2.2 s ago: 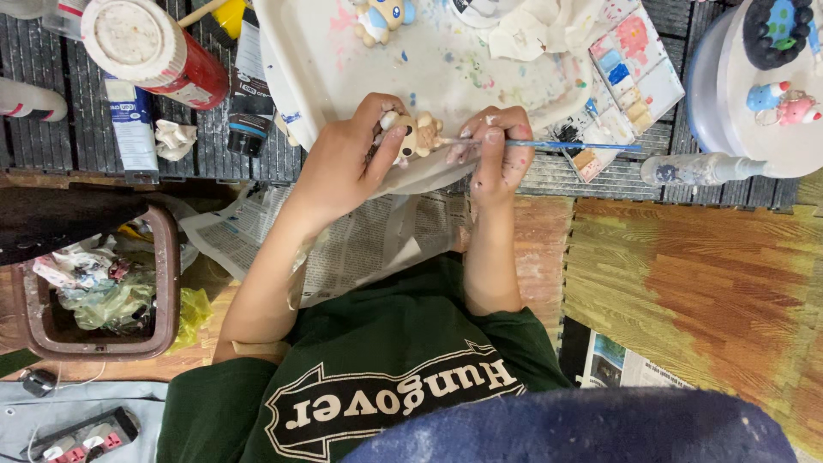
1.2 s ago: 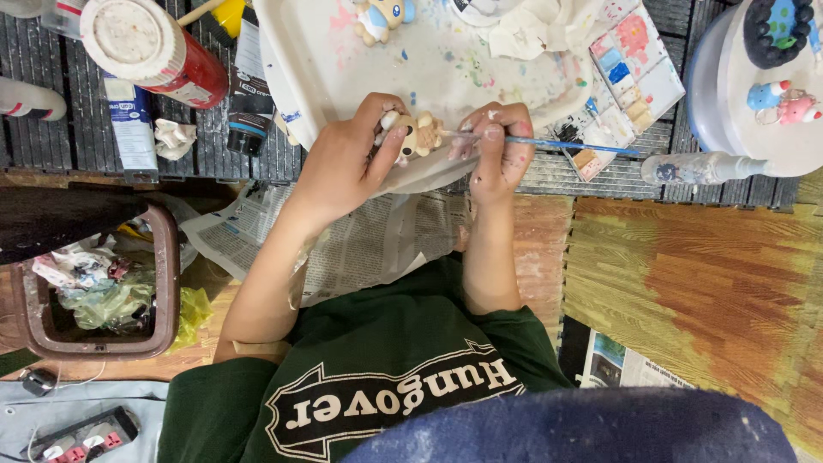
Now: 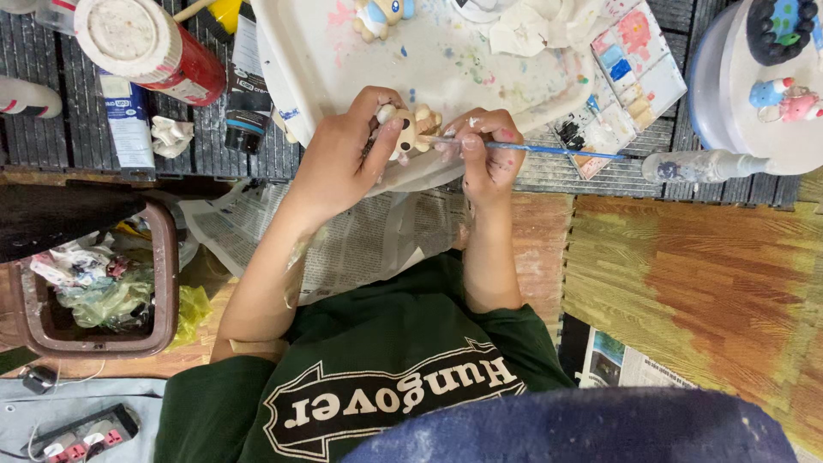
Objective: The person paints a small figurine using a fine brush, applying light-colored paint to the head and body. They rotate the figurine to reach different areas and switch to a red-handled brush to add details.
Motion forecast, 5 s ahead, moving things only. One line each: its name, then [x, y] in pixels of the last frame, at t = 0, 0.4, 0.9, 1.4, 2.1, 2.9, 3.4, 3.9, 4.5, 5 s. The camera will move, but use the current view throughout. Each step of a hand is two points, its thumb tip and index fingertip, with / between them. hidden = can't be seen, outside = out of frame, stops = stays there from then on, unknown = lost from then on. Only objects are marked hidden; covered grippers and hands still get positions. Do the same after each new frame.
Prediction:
small cream animal figurine: [413, 129] [412, 128] [417, 122] [418, 123] [419, 124] [419, 125] [419, 124] [419, 125] [419, 123] [415, 111]
blue-handled fine paintbrush: [527, 148] [528, 147] [535, 141] [536, 141] [536, 143] [537, 140] [537, 138] [538, 139] [558, 142] [545, 129]
right hand: [469, 133]/[470, 127] [474, 130]/[476, 124] [483, 123]/[483, 118] [483, 126]/[482, 123] [480, 127]/[478, 121] [487, 128]/[481, 123] [486, 128]/[480, 121] [487, 125]/[480, 119] [529, 121]/[524, 111] [521, 101]/[525, 95]

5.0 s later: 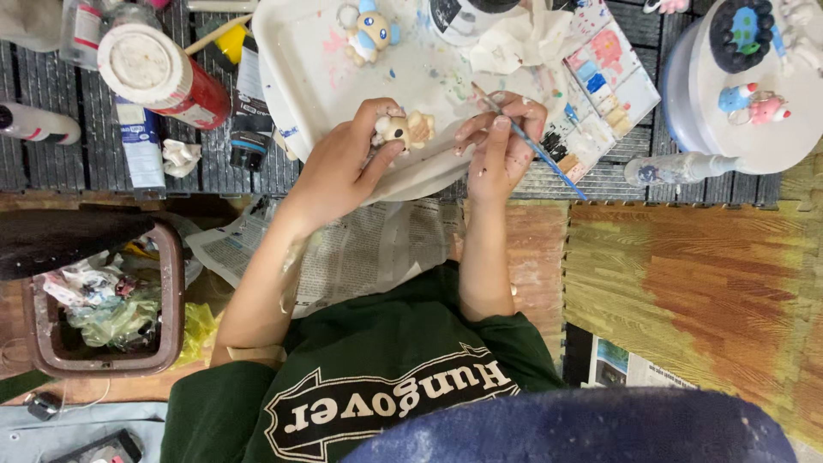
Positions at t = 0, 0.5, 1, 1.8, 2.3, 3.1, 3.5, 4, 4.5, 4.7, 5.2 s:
small cream animal figurine: [405, 130] [403, 130] [410, 139] [401, 108] [398, 115] [399, 118] [402, 122] [410, 122] stops
blue-handled fine paintbrush: [529, 141] [522, 127] [541, 125] [532, 131] [517, 107] [531, 130] [522, 137] [530, 131] [527, 141] [524, 141] [520, 141]
left hand: [401, 148]/[392, 110] [397, 142]/[391, 106] [407, 154]/[402, 116] [394, 101]/[393, 92] [405, 95]/[408, 91] [406, 112]/[411, 86] [411, 111]/[409, 81] [409, 114]/[402, 94] [402, 117]/[407, 100] stops
right hand: [504, 117]/[508, 111] [472, 131]/[472, 125] [497, 115]/[490, 117] [495, 119]/[496, 118] [448, 108]/[454, 112] [492, 103]/[495, 100] [502, 109]/[494, 103] [490, 118]/[491, 119] [477, 126]/[475, 121] [470, 124]/[481, 116] [469, 125]/[483, 128]

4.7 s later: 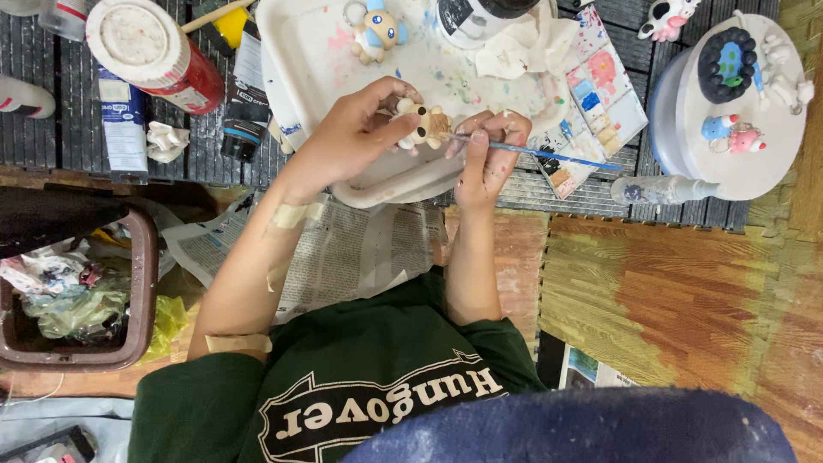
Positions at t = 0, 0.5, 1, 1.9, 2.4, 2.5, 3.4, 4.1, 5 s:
small cream animal figurine: [424, 125] [424, 124] [424, 124] [425, 125] [425, 124] [425, 123] [422, 104] [273, 108] [227, 83]
blue-handled fine paintbrush: [531, 152] [526, 151] [526, 152] [528, 153] [537, 157] [542, 157] [533, 150] [529, 105] outside
left hand: [419, 119]/[423, 105] [416, 118]/[418, 105] [427, 113]/[427, 103] [422, 118]/[423, 106] [427, 116]/[427, 102] [425, 116]/[426, 101] [417, 109]/[421, 72] [262, 120]/[259, 85] [210, 99]/[210, 69]
right hand: [481, 131]/[491, 124] [479, 132]/[492, 136] [475, 130]/[489, 135] [475, 130]/[489, 135] [486, 131]/[498, 136] [497, 131]/[509, 131] [519, 124]/[516, 114] [509, 89]/[506, 90] outside

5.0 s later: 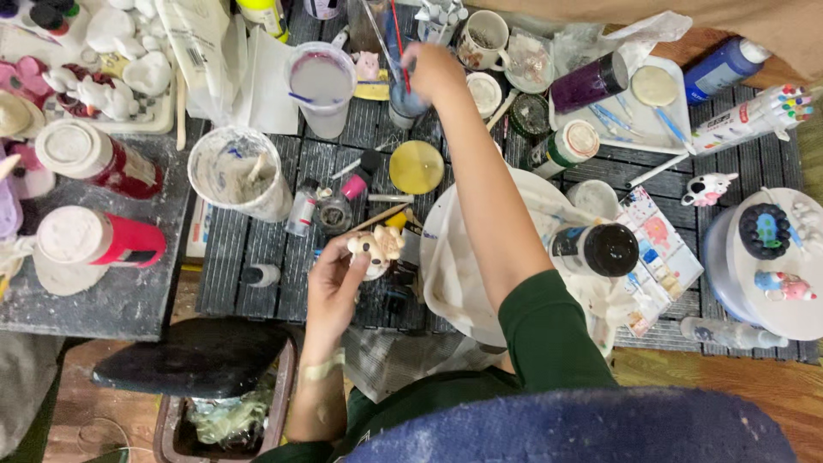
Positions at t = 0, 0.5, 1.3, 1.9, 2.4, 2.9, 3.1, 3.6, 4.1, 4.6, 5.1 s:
small cream animal figurine: [375, 247] [380, 242] [477, 303] [504, 327] [497, 313] [515, 325] [511, 322] [507, 321] [492, 311] stops
blue-handled fine paintbrush: [409, 77] [395, 57] hidden hidden hidden hidden hidden hidden hidden hidden hidden
red-handled fine paintbrush: [397, 32] [436, 32] [722, 320] [703, 360] [703, 372] [630, 327] [630, 316] [622, 309] [717, 366] [700, 360] [693, 364]
left hand: [364, 257]/[366, 238] [369, 251]/[372, 233] [467, 307]/[472, 290] [495, 334]/[499, 312] [493, 326]/[493, 304] [506, 336]/[509, 313] [502, 332]/[503, 312] [500, 331]/[499, 311] [485, 320]/[487, 300] [481, 318]/[482, 299] [480, 318]/[480, 300]
right hand: [416, 70]/[410, 64] [450, 29]/[462, 25] [720, 306]/[712, 305] [688, 344]/[680, 347] [699, 358]/[699, 364] [594, 318]/[589, 315] [587, 316]/[579, 309] [584, 314]/[569, 307] [697, 346]/[690, 344] [677, 341]/[677, 339] [663, 339]/[668, 338]

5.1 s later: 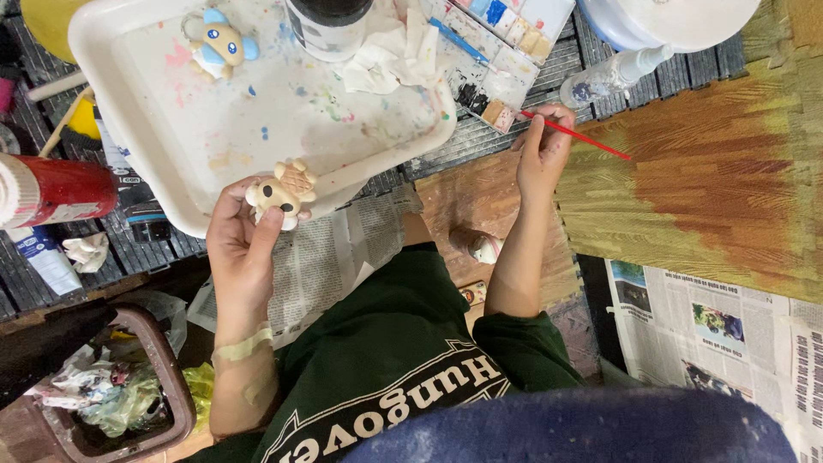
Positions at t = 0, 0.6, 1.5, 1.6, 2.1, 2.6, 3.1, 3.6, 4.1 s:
red-handled fine paintbrush: [570, 132] [561, 143] [567, 122] [572, 125] [572, 133] [405, 129] [394, 122] [387, 121] [387, 121]
right hand: [538, 116]/[542, 112] [532, 127]/[537, 122] [527, 114]/[532, 116] [529, 115]/[535, 116] [543, 126]/[538, 130] [362, 156]/[357, 148] [346, 149]/[340, 149] [340, 152]/[335, 151] [339, 153]/[334, 152]

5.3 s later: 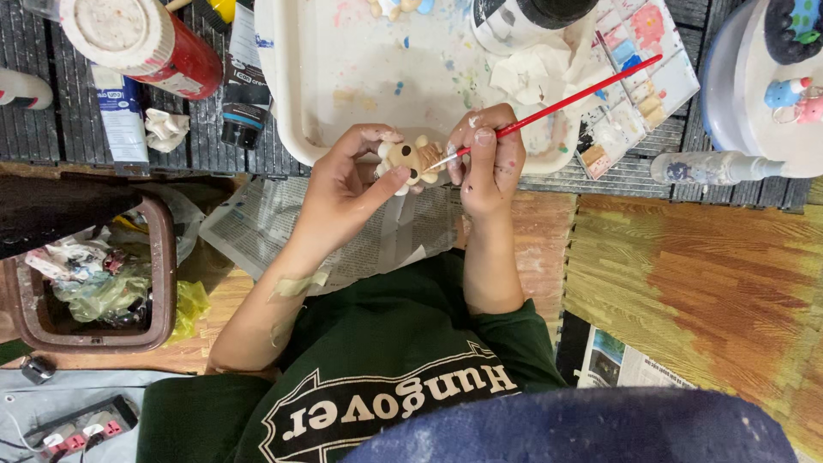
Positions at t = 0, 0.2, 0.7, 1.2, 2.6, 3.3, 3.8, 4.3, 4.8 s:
small cream animal figurine: [411, 162] [411, 163] [411, 163] [412, 163] [423, 171] [427, 172] stops
red-handled fine paintbrush: [540, 114] [541, 114] [544, 112] [550, 115] [547, 192] [555, 200] [561, 190] stops
left hand: [404, 173]/[400, 141] [404, 172]/[398, 140] [404, 173]/[399, 141] [404, 174]/[399, 140] [404, 180]/[418, 144] [406, 184]/[422, 148] stops
right hand: [487, 128]/[472, 130] [486, 128]/[472, 128] [491, 126]/[476, 124] [500, 126]/[482, 125] [537, 188]/[524, 171] [520, 184]/[514, 172] [523, 176]/[516, 165] stops

